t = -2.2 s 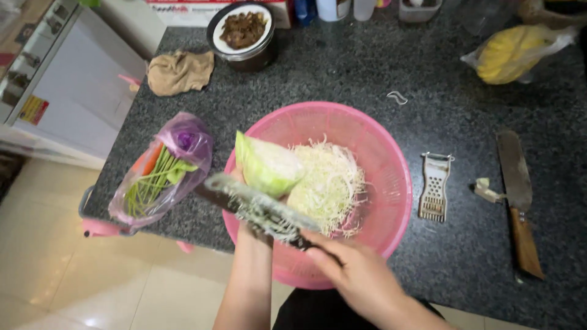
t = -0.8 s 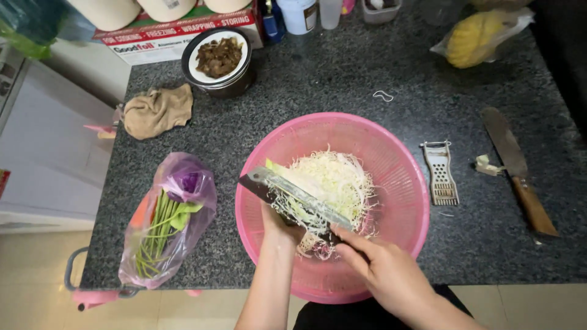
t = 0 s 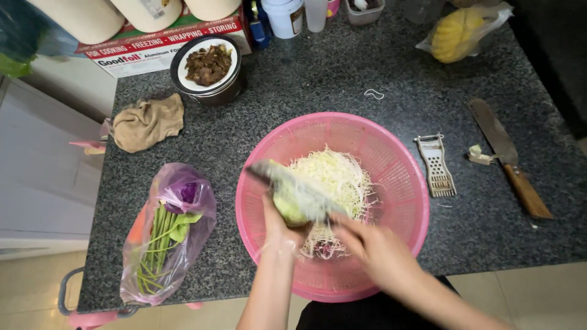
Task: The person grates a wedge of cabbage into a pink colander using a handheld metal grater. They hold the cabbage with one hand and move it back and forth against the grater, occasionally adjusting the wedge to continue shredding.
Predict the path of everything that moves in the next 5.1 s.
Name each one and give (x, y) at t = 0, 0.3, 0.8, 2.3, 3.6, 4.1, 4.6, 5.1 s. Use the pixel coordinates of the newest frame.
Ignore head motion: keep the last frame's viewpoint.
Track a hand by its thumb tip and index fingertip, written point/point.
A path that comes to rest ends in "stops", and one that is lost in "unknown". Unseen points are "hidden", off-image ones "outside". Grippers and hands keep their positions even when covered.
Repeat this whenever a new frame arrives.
green cabbage wedge: (292, 197) (289, 186) (312, 200) (294, 171) (301, 186) (295, 177) (307, 185) (305, 188)
wide slicer knife with wooden handle: (301, 194) (300, 206) (315, 167) (306, 195) (330, 162) (303, 189) (307, 160) (320, 149)
left hand: (266, 190)/(292, 189) (272, 186)/(297, 186) (286, 191)/(309, 188) (278, 170)/(302, 172) (275, 173)/(300, 187) (276, 172)/(301, 180) (286, 171)/(308, 174) (268, 162)/(302, 177)
right hand: (337, 234)/(329, 218) (339, 250)/(331, 230) (343, 196)/(339, 188) (348, 239)/(340, 218) (357, 178)/(349, 198) (342, 228)/(332, 212) (337, 185)/(332, 178) (346, 177)/(337, 173)

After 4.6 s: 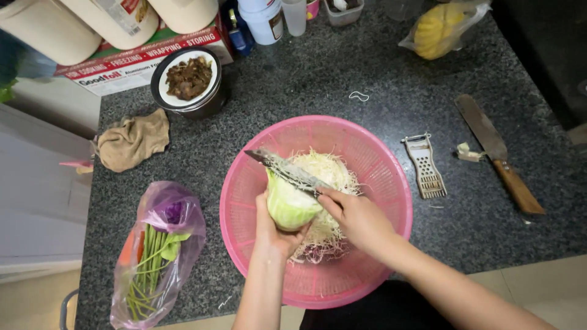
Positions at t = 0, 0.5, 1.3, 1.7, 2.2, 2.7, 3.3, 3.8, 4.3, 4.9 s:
green cabbage wedge: (292, 200) (289, 204) (291, 197) (278, 191) (280, 184) (260, 191) (281, 193) (277, 194) (270, 199) (287, 200)
wide slicer knife with wooden handle: (290, 174) (301, 162) (289, 159) (280, 162) (284, 156) (276, 183) (279, 163) (279, 181) (279, 199) (281, 168)
left hand: (269, 188)/(292, 188) (247, 182)/(287, 191) (273, 186)/(290, 184) (267, 181)/(257, 186) (267, 166)/(257, 180) (250, 182)/(247, 191) (267, 182)/(266, 185) (259, 181)/(270, 180) (249, 190)/(268, 184) (269, 175)/(275, 189)
right hand: (320, 199)/(317, 190) (330, 191)/(321, 185) (325, 196)/(317, 182) (312, 202)/(306, 185) (318, 187)/(311, 180) (313, 228)/(305, 210) (309, 199)/(303, 184) (317, 220)/(310, 206) (315, 244)/(308, 223) (310, 195)/(305, 190)

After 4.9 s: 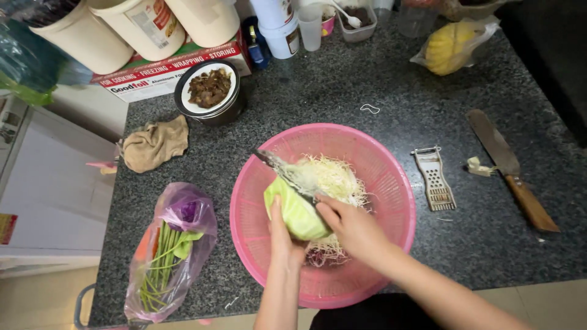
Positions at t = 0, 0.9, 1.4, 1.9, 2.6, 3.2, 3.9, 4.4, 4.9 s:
green cabbage wedge: (296, 209) (306, 208) (236, 218) (227, 218) (261, 223) (290, 223) (269, 176) stops
wide slicer knife with wooden handle: (292, 177) (302, 173) (334, 182) (324, 200) (346, 201) stops
pink plastic colander: (323, 215) (323, 215) (323, 215) (323, 215) (323, 215) (311, 222) (303, 176) stops
left hand: (280, 184)/(286, 198) (276, 184)/(301, 193) (209, 216)/(246, 202) (197, 223)/(234, 215) (214, 220)/(255, 218) (257, 212)/(287, 219) (227, 263)/(229, 271) (240, 313)/(235, 312) (257, 274)/(254, 278)
right hand: (318, 204)/(314, 200) (330, 198)/(328, 194) (361, 219)/(356, 204) (367, 234)/(367, 222) (322, 265)/(328, 254) (298, 315)/(307, 296) (297, 305)/(300, 297) (317, 316)/(319, 311) (285, 267)/(285, 263)

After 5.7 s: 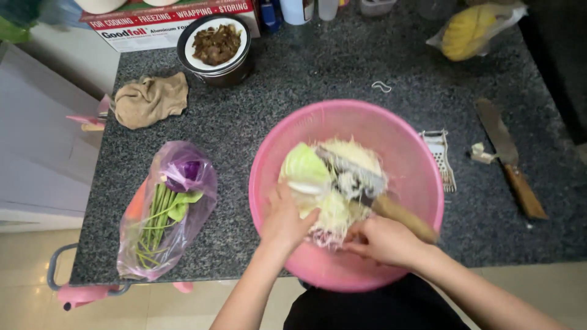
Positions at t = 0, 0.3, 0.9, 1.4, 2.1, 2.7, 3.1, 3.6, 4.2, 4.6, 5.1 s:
green cabbage wedge: (305, 172) (307, 171) (314, 189) (326, 200) (333, 198) (316, 201) (319, 212) (338, 207) (342, 215) (363, 230) (322, 199)
pink plastic colander: (347, 194) (360, 192) stops
left hand: (319, 213)/(288, 178) (335, 202)/(290, 153) (347, 218)/(292, 181) (354, 230)/(304, 189) (353, 228)/(308, 186) (338, 229)/(286, 195) (323, 236)/(298, 203) (301, 212)/(328, 208) (297, 195)/(325, 190) (301, 194)/(329, 191) (286, 191)/(311, 191)
right hand: (348, 243)/(351, 242) (351, 198)/(346, 180) (365, 200)/(364, 201) (387, 211)/(363, 180) (385, 216)/(346, 178) (367, 218)/(379, 218) (382, 193)/(374, 143) (382, 244)/(377, 146) (397, 254)/(369, 148) (404, 240)/(352, 174) (401, 210)/(385, 181)

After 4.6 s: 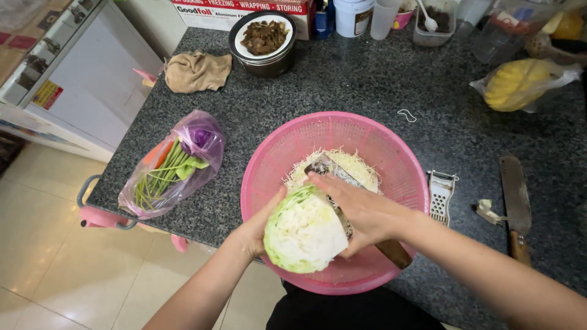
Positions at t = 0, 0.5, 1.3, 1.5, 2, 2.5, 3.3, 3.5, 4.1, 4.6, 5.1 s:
green cabbage wedge: (304, 230) (285, 193) (302, 211) (318, 230) (335, 232) stops
wide slicer knife with wooden handle: (341, 179) (343, 187) (369, 172) (376, 165) (365, 167) (367, 165) (385, 149) (382, 155) (377, 164) (367, 168) (369, 169)
left hand: (268, 183)/(299, 191) (257, 177)/(286, 187) (297, 191)/(290, 194) (327, 220)/(290, 194) (379, 201)/(327, 150) (358, 172)/(331, 138) (313, 178)/(292, 158) (324, 166)/(316, 158) (330, 180)/(357, 159) (342, 194)/(376, 170) (313, 186)/(307, 164)
right hand: (344, 255)/(310, 178) (367, 234)/(362, 202) (387, 231)/(389, 196) (396, 225)/(398, 190) (386, 228)/(386, 193) (393, 225)/(388, 194) (406, 214)/(408, 177) (404, 218)/(405, 181) (397, 223)/(396, 186) stops

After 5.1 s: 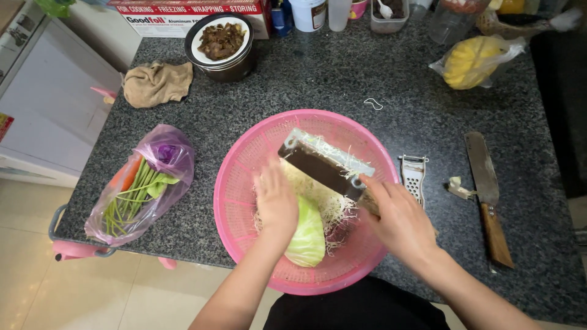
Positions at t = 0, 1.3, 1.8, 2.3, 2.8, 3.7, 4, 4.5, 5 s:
green cabbage wedge: (303, 233) (303, 233) (303, 233) (303, 233) (303, 233) (297, 232) (282, 216) (287, 205) (301, 201)
wide slicer knife with wooden handle: (327, 165) (335, 173) (331, 170) (330, 165) (344, 150) (329, 158) (328, 161) (293, 187) (292, 174)
left hand: (286, 186)/(278, 164) (302, 178)/(318, 150) (319, 152)/(300, 140) (306, 158)/(303, 158) (275, 161)/(275, 164) (302, 214)/(266, 201) (251, 190)/(276, 188) (258, 188)/(277, 180) (266, 184)/(287, 176)
right hand: (367, 214)/(360, 175) (368, 223)/(366, 178) (365, 221)/(358, 177) (366, 216)/(365, 174) (381, 210)/(382, 170) (357, 216)/(361, 185) (350, 222)/(351, 189) (338, 230)/(327, 209) (328, 214)/(317, 198)

